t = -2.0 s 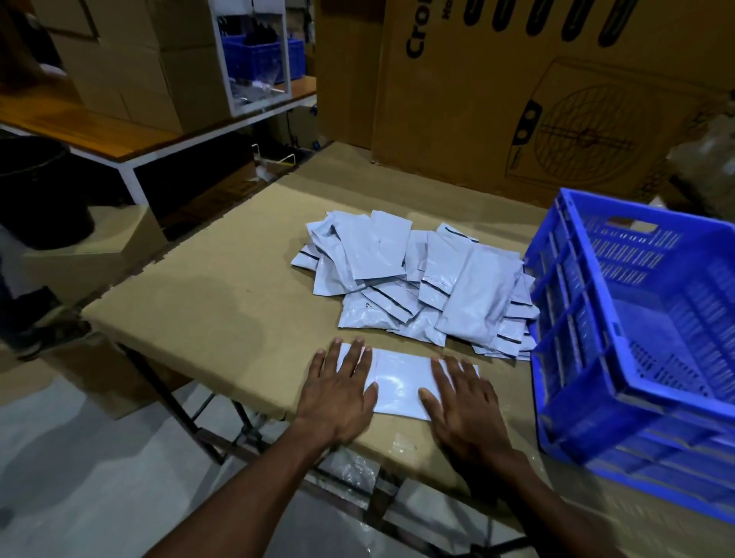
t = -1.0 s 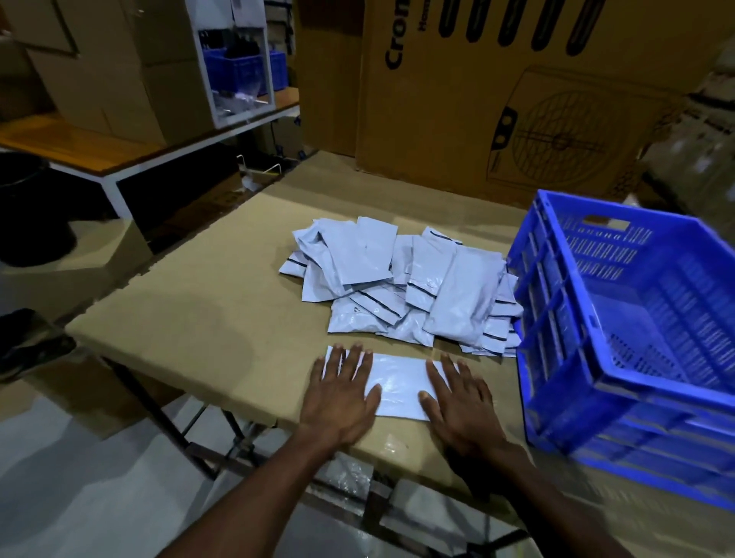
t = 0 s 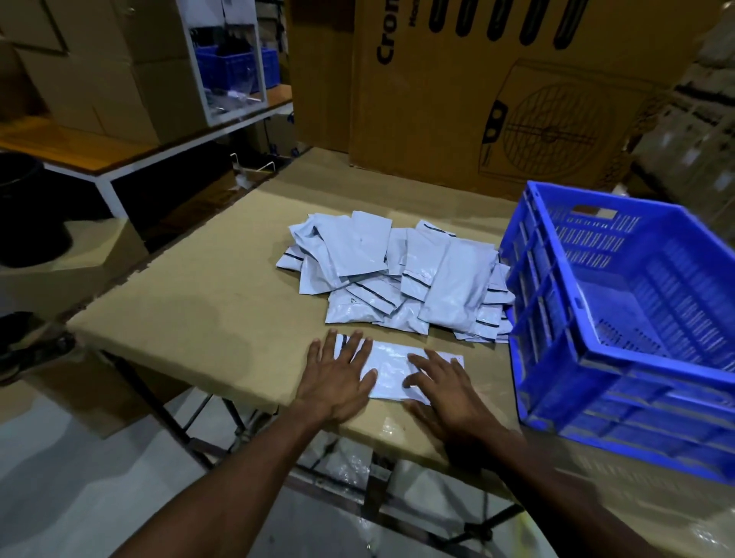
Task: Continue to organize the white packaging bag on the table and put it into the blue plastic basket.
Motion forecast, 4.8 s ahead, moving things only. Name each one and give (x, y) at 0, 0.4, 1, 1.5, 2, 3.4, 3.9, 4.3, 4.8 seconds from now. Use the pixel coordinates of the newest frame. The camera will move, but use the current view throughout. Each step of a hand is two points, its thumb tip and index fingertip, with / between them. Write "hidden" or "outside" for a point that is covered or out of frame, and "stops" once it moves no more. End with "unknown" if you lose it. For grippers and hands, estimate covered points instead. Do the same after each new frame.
white packaging bag: (393, 370) (381, 349) (420, 279) (594, 187) (593, 298) hidden hidden hidden hidden
white packaging bag: (458, 284) (458, 284) (458, 284) (458, 284) (458, 284) (453, 282) (416, 337) (401, 364) (404, 361)
left hand: (373, 368)/(366, 335) (354, 377)/(367, 356) (364, 352)/(333, 309) (442, 367)/(428, 324) (452, 367)/(436, 333) (366, 362)/(354, 332) (346, 378)/(368, 334) (323, 373)/(356, 334) (402, 348)/(400, 349)
right hand: (404, 396)/(405, 386) (414, 378)/(395, 361) (452, 288)/(430, 278) (621, 197)/(606, 171) (599, 313)/(596, 305) (444, 328)/(441, 314) (380, 382)/(383, 327) (419, 386)/(401, 349) (406, 372)/(403, 364)

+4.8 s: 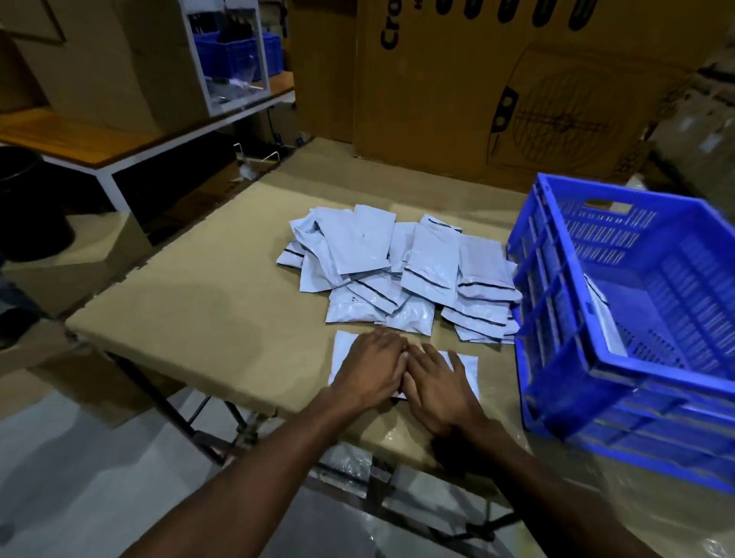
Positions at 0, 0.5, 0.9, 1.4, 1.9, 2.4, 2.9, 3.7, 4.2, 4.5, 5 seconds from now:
white packaging bag: (405, 364) (400, 371) (403, 373) (406, 377) (406, 376) (403, 374) (405, 375) (400, 369) (393, 365) (384, 355) (391, 376)
left hand: (404, 351)/(402, 351) (395, 370)/(392, 349) (397, 366)/(397, 341) (387, 363)/(390, 342) (392, 370)/(390, 338) (391, 371)/(389, 343) (391, 372)/(389, 336) (383, 391)/(378, 343) (351, 373)/(361, 335) (351, 357)/(327, 315) (359, 366)/(352, 331)
right hand: (407, 376)/(405, 366) (410, 375)/(406, 355) (414, 372)/(404, 349) (429, 377)/(425, 350) (424, 378)/(424, 353) (416, 378)/(413, 351) (427, 381)/(423, 351) (417, 384)/(414, 351) (413, 404)/(397, 395) (420, 383)/(394, 363) (401, 399)/(389, 359)

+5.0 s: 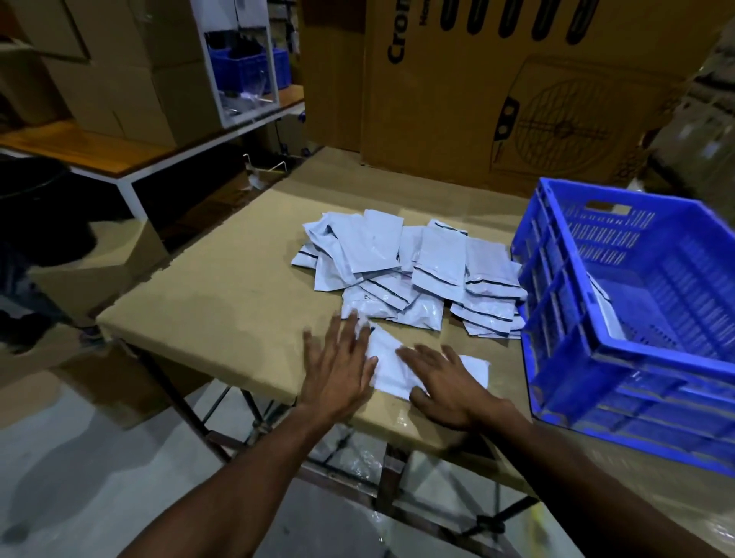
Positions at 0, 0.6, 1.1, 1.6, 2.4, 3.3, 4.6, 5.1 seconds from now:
white packaging bag: (404, 366) (405, 379) (414, 380) (411, 379) (405, 359) (563, 195) (618, 305) (601, 299)
left hand: (374, 357)/(367, 325) (395, 369)/(392, 350) (396, 372)/(396, 345) (397, 371)/(398, 341) (362, 377)/(378, 351) (444, 369)/(429, 320) (482, 360)/(462, 332) (480, 361)/(462, 337)
right hand: (414, 388)/(402, 351) (412, 378)/(409, 350) (435, 381)/(438, 349) (416, 406)/(421, 354) (418, 409)/(398, 407) (585, 202)/(562, 183) (583, 317)/(593, 299) (583, 290)/(590, 282)

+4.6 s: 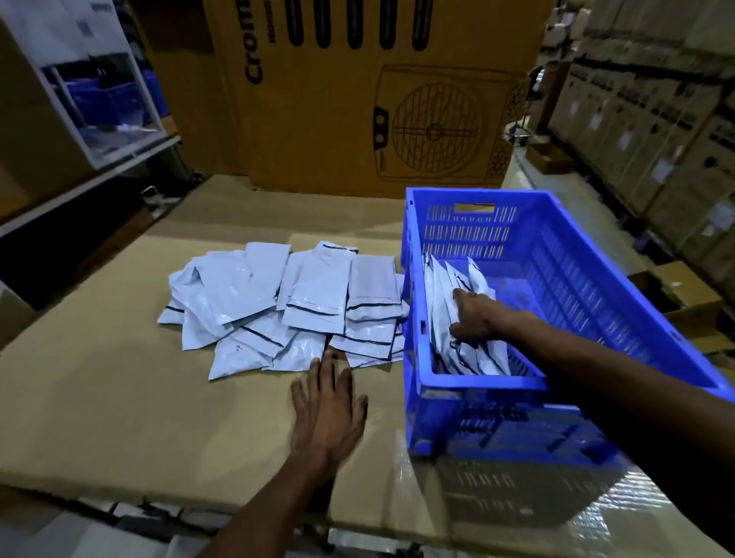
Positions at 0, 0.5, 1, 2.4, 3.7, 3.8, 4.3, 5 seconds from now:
white packaging bag: (482, 311) (465, 309) (458, 312) (463, 308) hidden hidden hidden hidden
white packaging bag with black stripe: (314, 318) (314, 318) (314, 318) (314, 318) (314, 318) (314, 318) (307, 316) (265, 373)
left hand: (361, 396)/(344, 366) (359, 398)/(344, 372) (358, 398)/(344, 373) (357, 398)/(344, 372) (287, 402)/(272, 371) (263, 403)/(249, 375) (251, 402)/(240, 380) (222, 435)/(237, 379)
right hand: (453, 329)/(463, 307) (446, 303)/(456, 292) (445, 306)/(448, 285) (458, 320)/(450, 286) (342, 241)/(346, 224) (314, 254)/(318, 238) (331, 333)/(327, 314) (254, 442)/(245, 403)

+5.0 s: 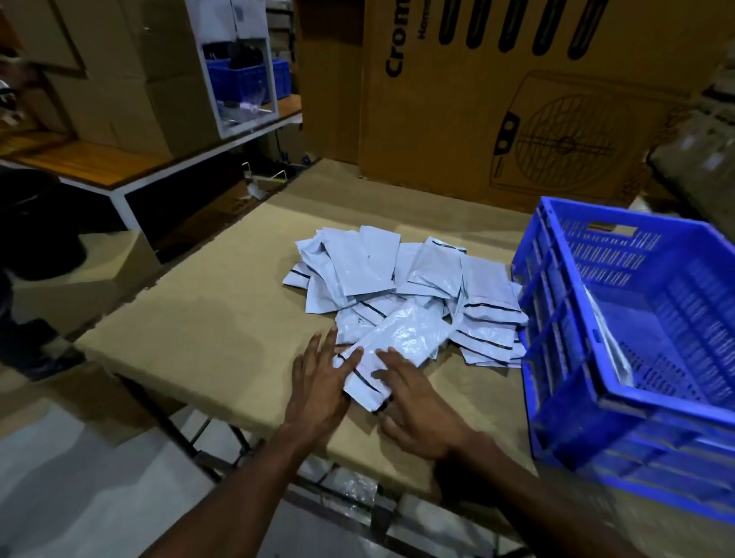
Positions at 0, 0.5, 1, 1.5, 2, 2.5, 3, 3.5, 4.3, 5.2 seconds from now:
white packaging bag with black stripe: (393, 349) (398, 403) (391, 404) (398, 406) (388, 405) (387, 405) (395, 402) (395, 390) (411, 396) (398, 407)
left hand: (337, 397)/(360, 349) (312, 396)/(336, 355) (387, 407)/(385, 381) (389, 405)/(388, 370) (366, 403)/(364, 364) (366, 402)/(363, 366) (374, 402)/(367, 362) (339, 403)/(361, 381) (360, 388)/(340, 343) (389, 405)/(386, 372)
right hand: (383, 410)/(377, 372) (424, 426)/(397, 384) (394, 413)/(397, 387) (408, 415)/(419, 381) (400, 401)/(415, 368) (408, 413)/(426, 373) (410, 427)/(409, 427) (402, 439)/(384, 433) (432, 378)/(407, 368) (406, 419)/(409, 392)

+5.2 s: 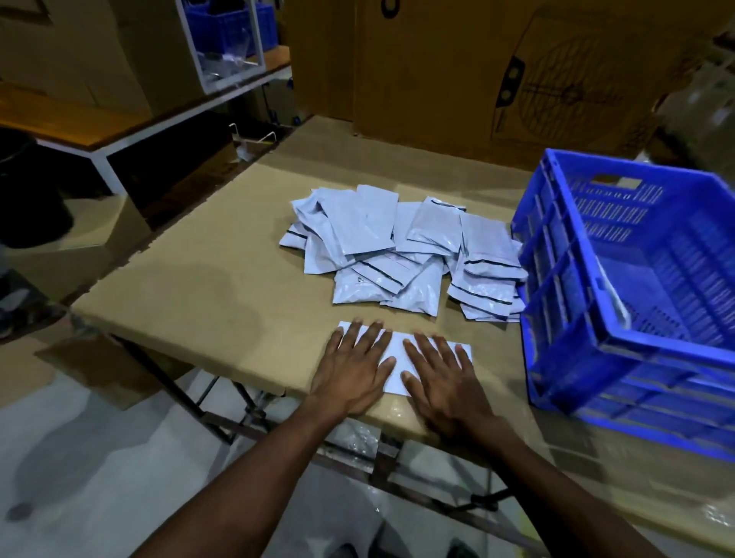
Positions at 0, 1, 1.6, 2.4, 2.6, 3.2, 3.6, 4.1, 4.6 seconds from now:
white packaging bag with black stripe: (400, 361) (403, 342) (457, 255) (670, 215) (670, 265) (619, 283) hidden hidden hidden
off-white packaging bag with black stripe: (489, 244) (489, 244) (489, 244) (489, 244) (489, 244) (489, 244) (489, 244) (470, 232) (487, 240)
left hand: (390, 359)/(387, 329) (363, 358)/(380, 333) (399, 351)/(376, 300) (485, 353)/(471, 310) (482, 352)/(470, 310) (478, 354)/(464, 314) (446, 350)/(433, 317) (397, 336)/(382, 299) (401, 328)/(387, 292)
right hand: (408, 371)/(410, 347) (429, 387)/(392, 361) (480, 262)/(452, 241) (677, 227)/(659, 189) (675, 262)/(648, 231) (620, 267)/(605, 243) (560, 217)/(551, 200) (454, 256)/(448, 245) (460, 262)/(451, 245)

